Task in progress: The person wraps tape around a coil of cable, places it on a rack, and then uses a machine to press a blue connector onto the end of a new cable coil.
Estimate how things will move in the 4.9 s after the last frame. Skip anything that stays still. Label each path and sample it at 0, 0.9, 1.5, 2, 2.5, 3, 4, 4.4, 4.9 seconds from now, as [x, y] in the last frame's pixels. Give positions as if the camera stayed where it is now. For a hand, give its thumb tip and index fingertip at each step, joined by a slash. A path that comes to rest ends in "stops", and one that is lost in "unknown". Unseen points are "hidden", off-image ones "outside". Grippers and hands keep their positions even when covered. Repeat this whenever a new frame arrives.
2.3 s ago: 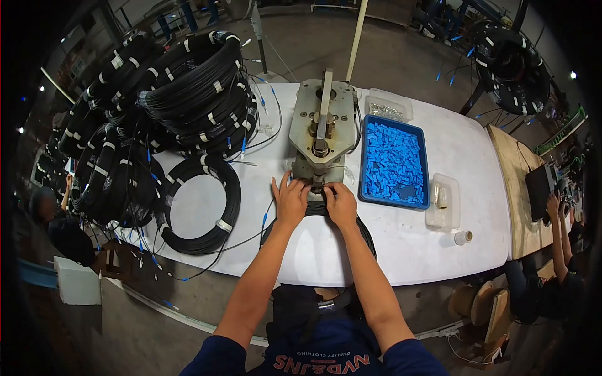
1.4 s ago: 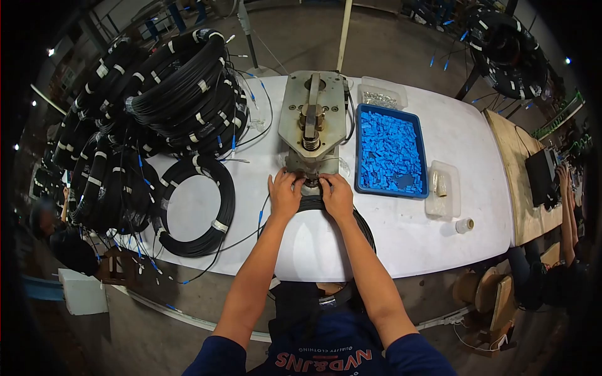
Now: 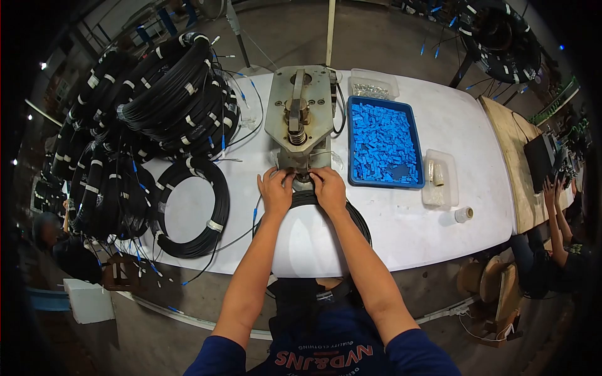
left hand: [292, 176]/[292, 173] [291, 176]/[291, 174] [282, 179]/[290, 172] [270, 172]/[281, 159] [286, 177]/[289, 167] [282, 178]/[288, 167] [293, 179]/[293, 172] [289, 181]/[293, 172] [288, 181]/[290, 162]

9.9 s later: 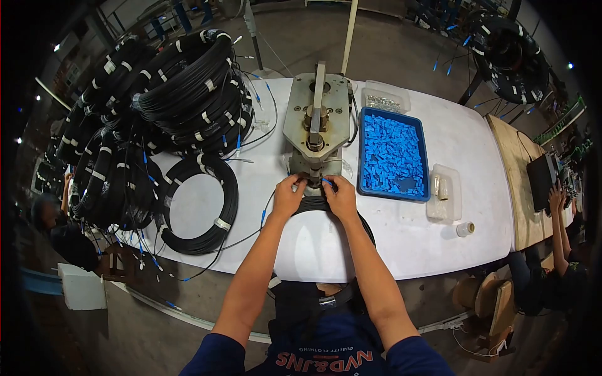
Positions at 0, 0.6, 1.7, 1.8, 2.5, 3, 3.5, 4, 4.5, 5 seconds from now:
left hand: [304, 182]/[304, 177] [304, 182]/[305, 180] [295, 183]/[303, 179] [294, 183]/[304, 180] [305, 184]/[306, 182] [305, 182]/[305, 179] [304, 183]/[304, 181] [305, 183]/[304, 182] [295, 183]/[304, 181] [287, 173]/[303, 180]

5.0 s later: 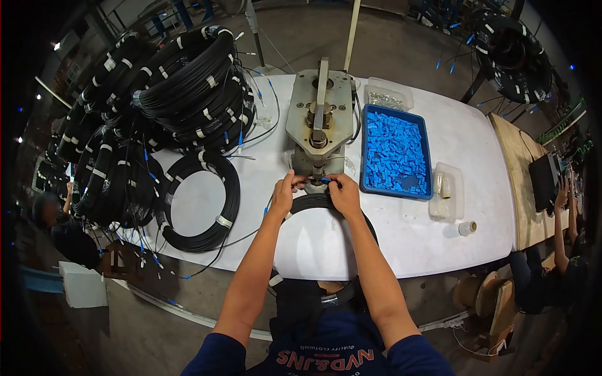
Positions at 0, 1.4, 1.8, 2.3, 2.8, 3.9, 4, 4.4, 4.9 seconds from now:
black cable coil with blue connector end: [315, 201] [317, 201] [318, 201] [316, 201] [318, 204] [365, 214] [365, 212] [369, 211] [371, 206]
left hand: [289, 171]/[305, 177] [309, 181]/[307, 178] [309, 180]/[307, 177] [309, 180]/[307, 178] [311, 193]/[311, 192] [384, 199]/[386, 183] [379, 194]/[381, 180] [378, 191]/[383, 178] [371, 192]/[378, 177]
right hand: [332, 182]/[327, 178] [330, 182]/[332, 181] [327, 181]/[328, 178] [327, 181]/[328, 178] [329, 191]/[330, 188] [383, 198]/[385, 195] [379, 195]/[382, 191] [378, 201]/[380, 194] [381, 183]/[385, 176]

